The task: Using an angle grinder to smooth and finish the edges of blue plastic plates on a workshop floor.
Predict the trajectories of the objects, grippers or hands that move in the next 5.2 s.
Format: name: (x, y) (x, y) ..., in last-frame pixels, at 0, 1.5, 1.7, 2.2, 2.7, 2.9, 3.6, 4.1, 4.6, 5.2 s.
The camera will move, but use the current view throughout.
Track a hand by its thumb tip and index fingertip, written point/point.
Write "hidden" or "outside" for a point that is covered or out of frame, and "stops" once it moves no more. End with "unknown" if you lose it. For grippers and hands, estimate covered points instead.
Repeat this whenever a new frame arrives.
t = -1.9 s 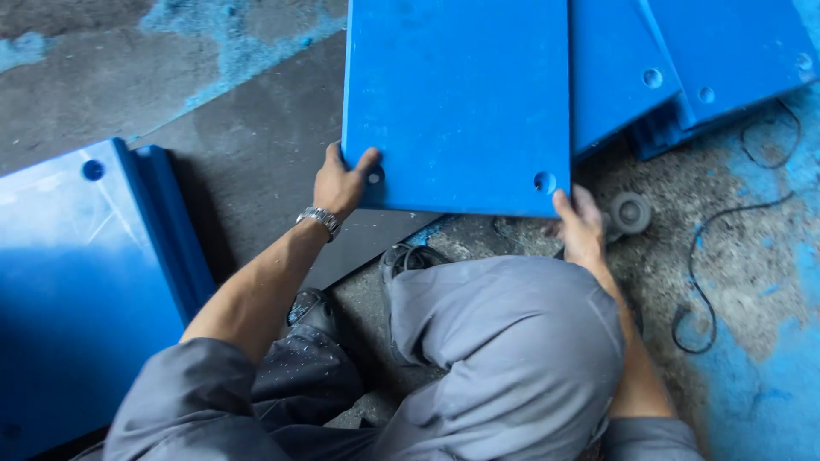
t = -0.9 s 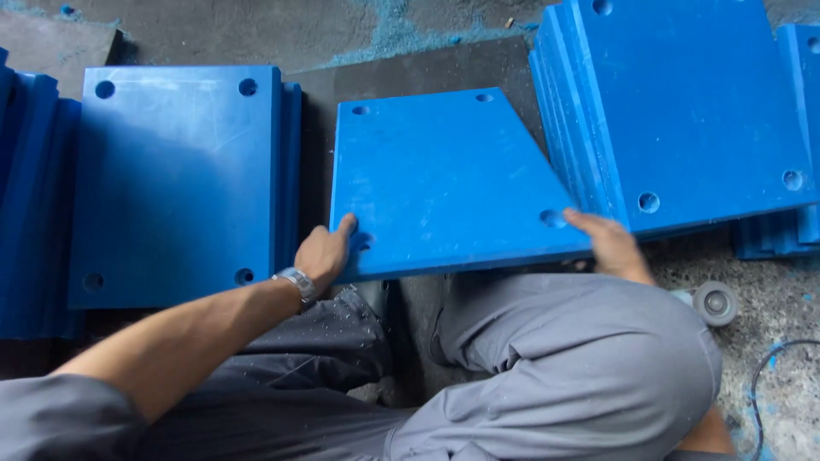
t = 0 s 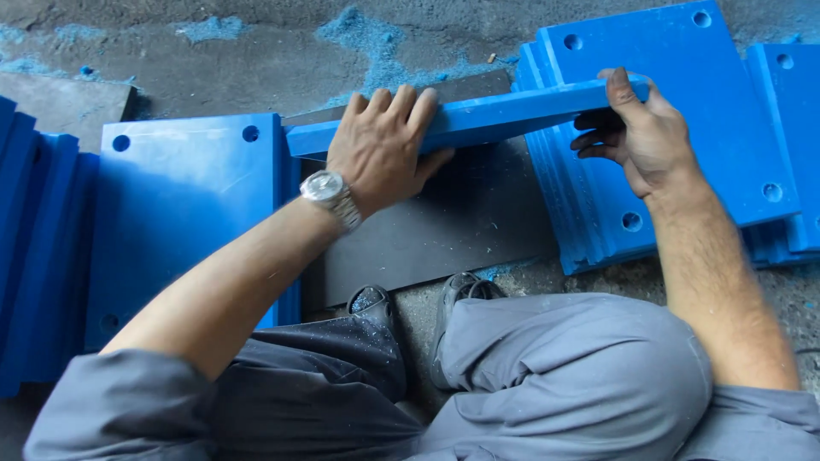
blue plastic plate with corner holes: (468, 123) (468, 130) (472, 139) (476, 151) (468, 146) (469, 148) (484, 158) (483, 159) (478, 160) (481, 152)
corded angle grinder: hidden (761, 310) (805, 277) outside outside (780, 221) (706, 239) (703, 238) (665, 239) (671, 235)
left hand: (446, 148)/(425, 99) (434, 150)/(401, 125) (443, 160)/(416, 128) (456, 169)/(432, 131) (454, 168)/(431, 136) (456, 173)/(435, 137) (463, 187)/(434, 158) (465, 185)/(437, 156) (458, 185)/(437, 154) (451, 177)/(435, 140)
right hand: (617, 77)/(602, 77) (734, 321)/(741, 316) outside/(770, 283) outside/(795, 158) outside (810, 226)/(735, 208) (703, 249)/(670, 232) (693, 253)/(664, 232) (652, 262)/(620, 248) (657, 249)/(624, 236)

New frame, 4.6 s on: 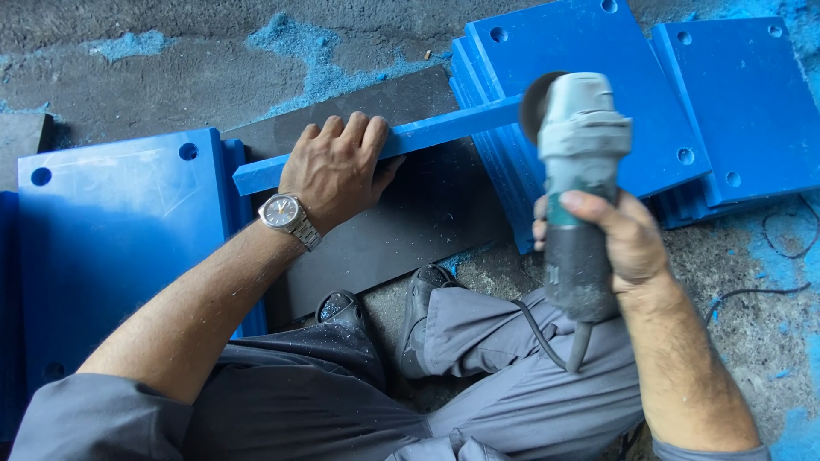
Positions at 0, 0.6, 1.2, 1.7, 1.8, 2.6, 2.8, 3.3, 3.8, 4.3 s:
blue plastic plate with corner holes: (410, 137) (412, 130) (399, 133) (409, 129) (408, 125) (440, 115) (430, 123) (427, 120) (423, 124) (423, 126)
corded angle grinder: (579, 190) (582, 185) (540, 182) (514, 191) (501, 198) (384, 229) (357, 234) (321, 247) (328, 256) (385, 285)
left hand: (395, 163)/(371, 135) (388, 156)/(367, 122) (329, 172)/(295, 139) (316, 165)/(281, 143) (315, 166)/(284, 141) (316, 171)/(283, 144) (311, 174)/(283, 143) (310, 172)/(279, 138) (309, 176)/(280, 143) (317, 177)/(285, 157)
right hand: (567, 206)/(543, 202) (568, 193)/(543, 189) (528, 184)/(510, 182) (495, 202)/(481, 198) (491, 200)/(481, 195) (370, 249)/(373, 234) (335, 261)/(342, 245) (298, 279)/(315, 250) (304, 279)/(318, 259) (379, 302)/(370, 274)

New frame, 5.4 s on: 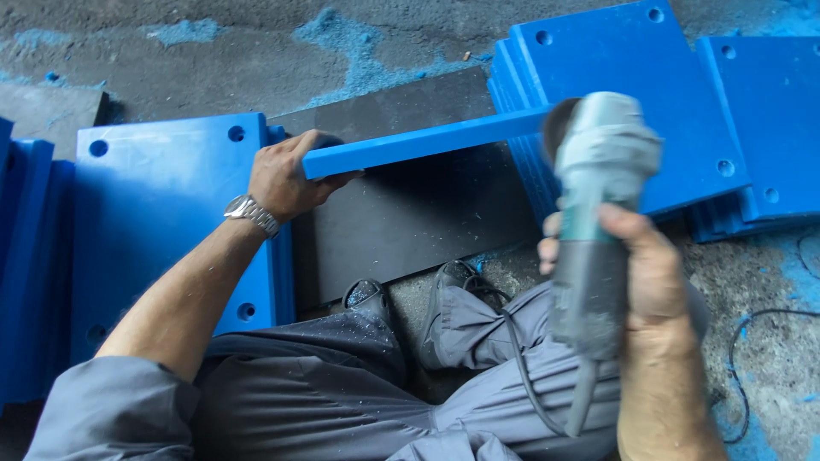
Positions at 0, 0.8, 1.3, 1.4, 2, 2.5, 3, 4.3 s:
blue plastic plate with corner holes: (455, 136) (448, 124) (445, 84) (418, 93) (400, 105) (391, 90) (336, 128) (425, 135)
corded angle grinder: (597, 218) (729, 194) (664, 208) (668, 210) (664, 216) (673, 213) (654, 204) (663, 220)
left hand: (351, 177)/(329, 150) (338, 163)/(314, 139) (428, 72)/(432, 18) (505, 72)/(505, 18) (542, 56)/(541, 23) (306, 62)/(272, 22) (212, 140)/(181, 109) (473, 129)/(466, 88)
right hand: (615, 204)/(574, 200) (751, 175)/(693, 173) (684, 190)/(633, 192) (687, 194)/(636, 193) (683, 198)/(632, 196) (692, 206)/(640, 198) (669, 198)/(631, 202) (679, 208)/(633, 199)

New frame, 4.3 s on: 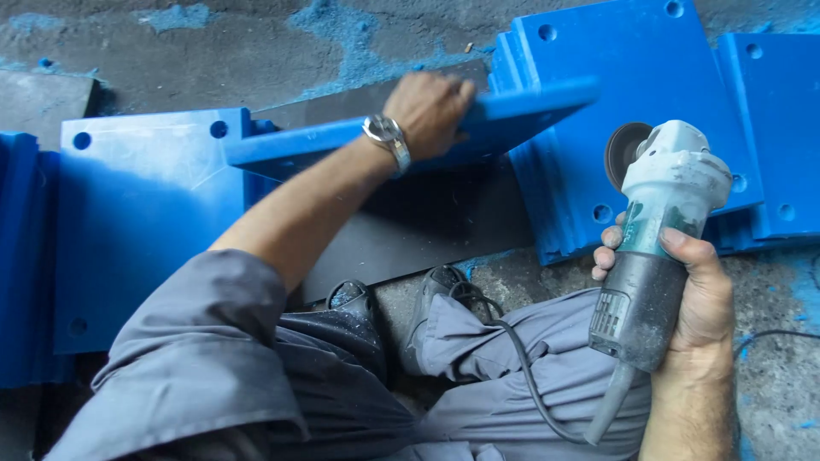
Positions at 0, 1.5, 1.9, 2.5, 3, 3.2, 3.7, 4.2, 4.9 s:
blue plastic plate with corner holes: (410, 134) (426, 148) (437, 143) (426, 144) (404, 143) (402, 146) (402, 151) (397, 147) (412, 150)
corded angle grinder: (656, 241) (585, 200) (620, 198) (454, 211) (387, 221) (322, 232) (318, 244) (352, 246) (384, 247)
left hand: (461, 130)/(454, 85) (317, 186)/(286, 156) (316, 183)/(281, 155) (314, 182)/(278, 155) (295, 181)/(257, 161) (289, 180)/(253, 161) (291, 186)/(255, 164) (295, 184)/(256, 163) (298, 189)/(262, 170)
right hand: (673, 231)/(625, 215) (580, 202)/(564, 194) (609, 199)/(587, 192) (444, 226)/(441, 214) (380, 232)/(388, 217) (317, 252)/(333, 230) (312, 255)/(330, 231) (343, 256)/(357, 238) (383, 234)/(380, 236)

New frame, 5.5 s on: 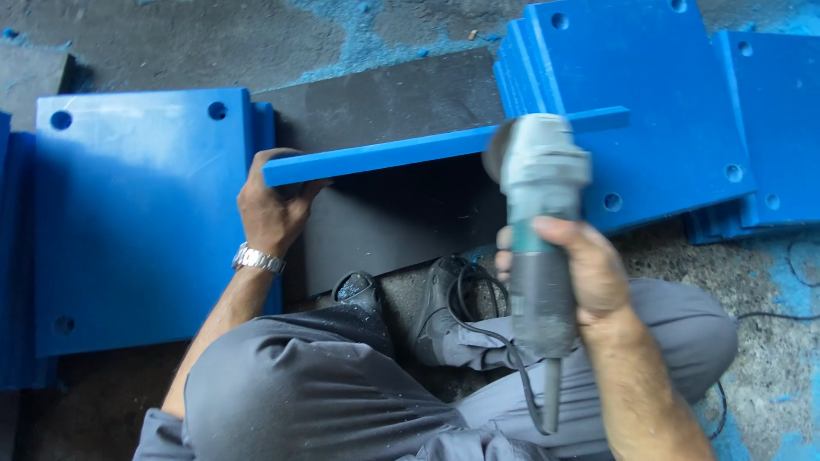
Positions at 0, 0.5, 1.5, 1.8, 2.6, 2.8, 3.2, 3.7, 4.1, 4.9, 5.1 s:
blue plastic plate with corner holes: (446, 146) (445, 145) (456, 122) (458, 119) (457, 117) (450, 115) (449, 84) (545, 110) (433, 132) (432, 115) (437, 118)
corded angle grinder: (541, 230) (686, 191) (677, 148) (676, 149) (684, 148) stops
left hand: (327, 179)/(294, 157) (326, 181)/(292, 156) (381, 144)/(353, 117) (382, 145)/(353, 117) (386, 136)/(354, 106) (377, 140)/(355, 103) (320, 133)/(285, 101) (374, 181)/(354, 151) (335, 160)/(312, 133) (366, 145)/(333, 125) (372, 146)/(339, 101)
right hand: (546, 219)/(517, 215) (657, 181)/(611, 185) (627, 191)/(688, 154) (627, 188)/(686, 150) (638, 40)/(586, 65) (641, 54)/(590, 67) (680, 12)/(618, 12) (428, 113)/(459, 104) (399, 103)/(452, 96) (535, 106)/(559, 80) (531, 121)/(555, 85)

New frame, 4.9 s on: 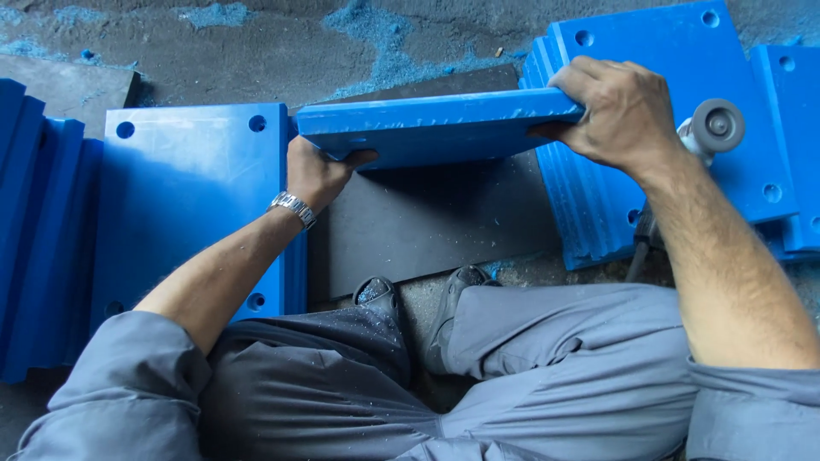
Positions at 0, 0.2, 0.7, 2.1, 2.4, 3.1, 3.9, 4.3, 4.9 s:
blue plastic plate with corner holes: (436, 131) (438, 134) (465, 133) (457, 131) (456, 171) (463, 181) (461, 181) (462, 180) (468, 173)
corded angle grinder: (685, 160) (685, 160) (685, 160) outside (731, 246) (701, 281) (685, 276) (632, 278) (568, 279)
left hand: (373, 158)/(343, 138) (374, 159)/(344, 116) (372, 165)/(345, 127) (362, 162)/(334, 124) (368, 196)/(344, 160) (369, 210)/(353, 174) (371, 211)/(355, 176) (374, 209)/(355, 172) (375, 200)/(352, 165)
right hand: (538, 123)/(561, 99) (533, 138)/(557, 103) (731, 169)/(755, 174) outside (732, 297)/(674, 233) (692, 311)/(661, 262) (665, 310)/(646, 260) (623, 321)/(600, 273) (571, 329)/(545, 283)

